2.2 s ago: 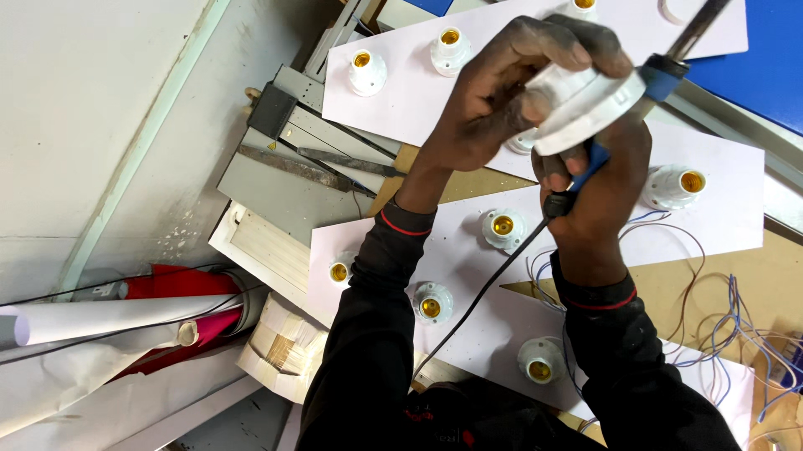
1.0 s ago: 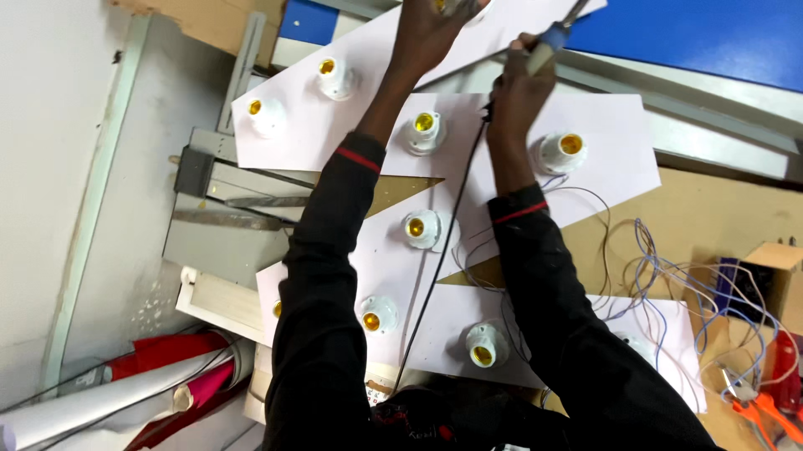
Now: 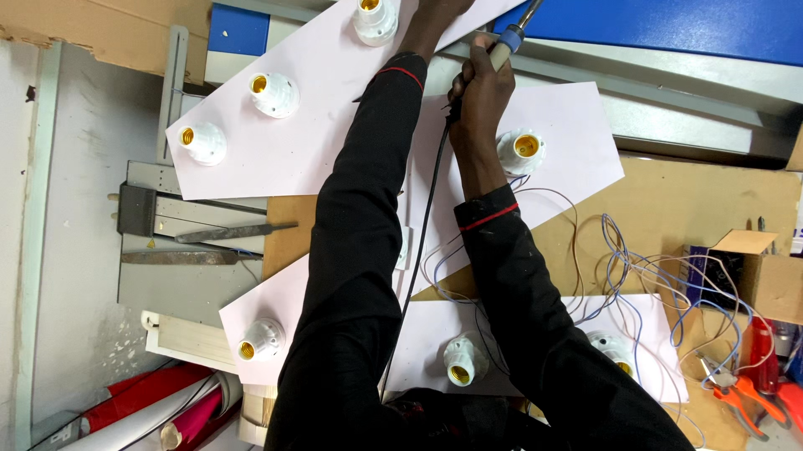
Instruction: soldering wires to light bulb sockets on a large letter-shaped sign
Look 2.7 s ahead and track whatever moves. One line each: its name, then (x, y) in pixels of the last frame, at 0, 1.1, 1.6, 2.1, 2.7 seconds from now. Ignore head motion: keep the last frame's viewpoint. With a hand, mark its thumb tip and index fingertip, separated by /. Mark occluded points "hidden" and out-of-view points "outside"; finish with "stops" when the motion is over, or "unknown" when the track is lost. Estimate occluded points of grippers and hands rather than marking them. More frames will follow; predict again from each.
blue-handled soldering iron: (506, 44) (502, 42) (498, 45) (451, 65) (459, 75)
white bulb socket: (370, 150) (370, 150) (370, 150) (370, 150) (354, 141)
right hand: (475, 45)/(474, 46) (470, 47)/(470, 42) (465, 51)/(466, 47) (422, 67)/(438, 65) (430, 73)/(451, 76)

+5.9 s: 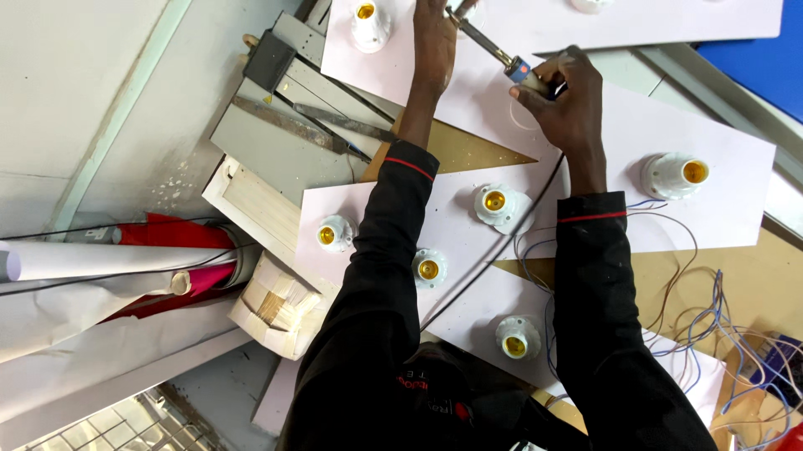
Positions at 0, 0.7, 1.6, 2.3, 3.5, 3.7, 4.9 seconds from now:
blue-handled soldering iron: (518, 71) (499, 79) (531, 86) (511, 91) stops
white bulb socket: (453, 8) outside outside (452, 0) outside stops
left hand: (437, 2)/outside outside outside outside outside outside outside
right hand: (511, 94)/(538, 86) (508, 85)/(505, 105) (530, 100)/(528, 108) (510, 106)/(512, 107) (511, 106)/(509, 108) (509, 106)/(510, 109) (507, 110)/(515, 115)

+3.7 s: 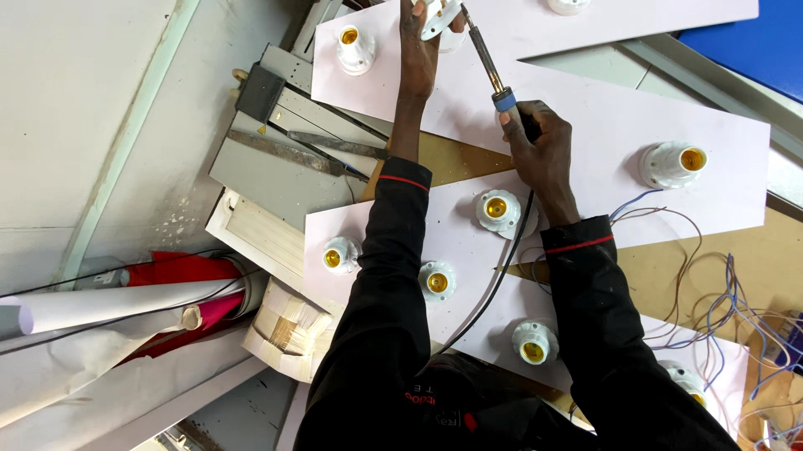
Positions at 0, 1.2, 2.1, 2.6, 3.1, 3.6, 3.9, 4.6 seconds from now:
blue-handled soldering iron: (503, 100) (506, 103) (499, 110) (505, 109) (520, 102) (513, 113) (518, 106) (520, 105)
white bulb socket: (440, 16) (441, 16) (448, 15) (452, 9) (460, 5) (463, 4) (466, 3) (383, 4)
left hand: (423, 7)/(438, 7) (426, 11)/outside (434, 13)/outside (445, 13)/outside (461, 5)/outside (457, 12)/outside (467, 3)/outside outside/(413, 13)
right hand: (502, 114)/(503, 116) (500, 118)/(508, 122) (511, 113)/(487, 134) (508, 116)/(501, 133) (511, 117)/(530, 121) (529, 118)/(499, 139) (510, 119)/(531, 125) (514, 114)/(521, 123)

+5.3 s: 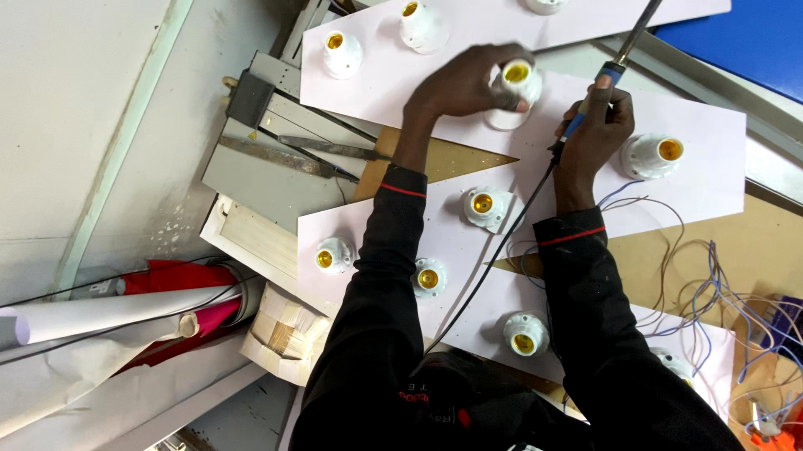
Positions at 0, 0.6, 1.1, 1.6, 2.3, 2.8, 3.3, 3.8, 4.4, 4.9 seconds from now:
blue-handled soldering iron: (610, 75) (600, 74) (655, 98) outside (583, 275) (480, 312) (468, 315) (471, 304) (459, 323) (457, 319)
white bulb socket: (516, 83) (515, 105) (509, 105) stops
white bulb socket: (651, 155) (651, 155) (651, 155) (646, 153) (468, 127) (397, 153) (376, 172) (382, 151) (357, 186) (352, 192)
left hand: (526, 111)/(529, 69) (502, 136)/(520, 89) (556, 125)/(582, 59) (640, 164)/(675, 145) (441, 107)/(496, 100) (350, 138)/(402, 123) (324, 169)/(345, 128) (330, 155)/(350, 114) (315, 194)/(337, 170) (317, 205)/(339, 181)
right hand: (602, 79)/(586, 98) (595, 80)/(584, 103) (654, 102)/(632, 114) outside/(772, 229) (573, 317)/(562, 296) (484, 359)/(493, 303) (474, 361)/(483, 306) (477, 346)/(491, 301) (468, 365)/(471, 319) (469, 357)/(475, 355)

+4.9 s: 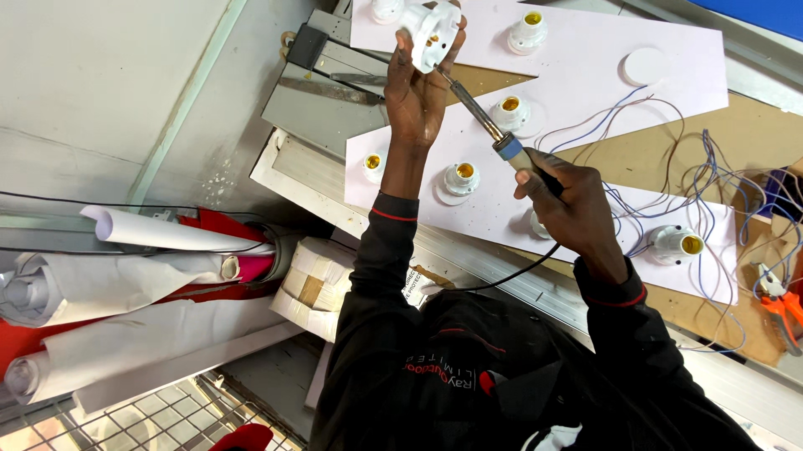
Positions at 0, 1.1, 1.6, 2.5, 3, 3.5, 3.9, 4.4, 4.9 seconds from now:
blue-handled soldering iron: (507, 147) (511, 143) (520, 139) (513, 141) (499, 163) (493, 160) (483, 162) (469, 181) (456, 184)
white bulb socket: (430, 33) (434, 33) (440, 36) (432, 45) (430, 54) (418, 70) (394, 89) (376, 98) (360, 96)
left hand: (402, 46)/(420, 24) (410, 41)/(434, 16) (421, 43)/(436, 48) (412, 50)/(437, 19) (413, 64)/(440, 22) (402, 60)/(429, 46) (387, 79)/(402, 64) (375, 86)/(395, 67) (340, 89)/(359, 69)
right hand: (519, 172)/(520, 186) (520, 174)/(517, 150) (527, 167)/(537, 141) (515, 168)/(534, 145) (514, 175)/(492, 188) (494, 186)/(501, 169) (485, 181)/(503, 162) (480, 192)/(470, 200) (466, 205)/(461, 204)

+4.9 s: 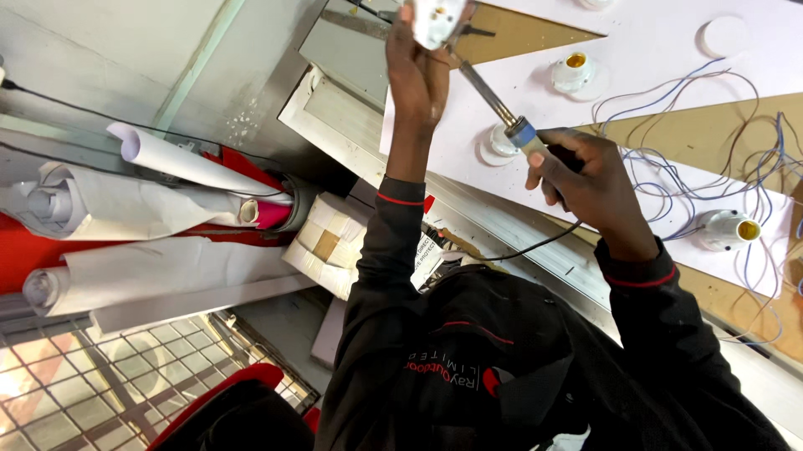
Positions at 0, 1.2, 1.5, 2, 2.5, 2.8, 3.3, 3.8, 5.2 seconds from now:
blue-handled soldering iron: (521, 133) (550, 104) (544, 110) (544, 116) (548, 117) (546, 116) (552, 116) (557, 116) (558, 124)
white bulb socket: (437, 19) (459, 14) (458, 13) (457, 15) (457, 16) (455, 18) (462, 13) (463, 19) (467, 25)
left hand: (405, 18)/outside outside outside outside outside outside outside (449, 1)/(467, 0) (457, 11)/(465, 6)
right hand: (530, 156)/(521, 157) (548, 134)/(568, 156) (546, 137)/(557, 151) (543, 142)/(558, 153) (546, 140)/(574, 166) (546, 139)/(575, 166) (550, 139)/(579, 163) (553, 141)/(565, 135) (567, 138)/(557, 157)

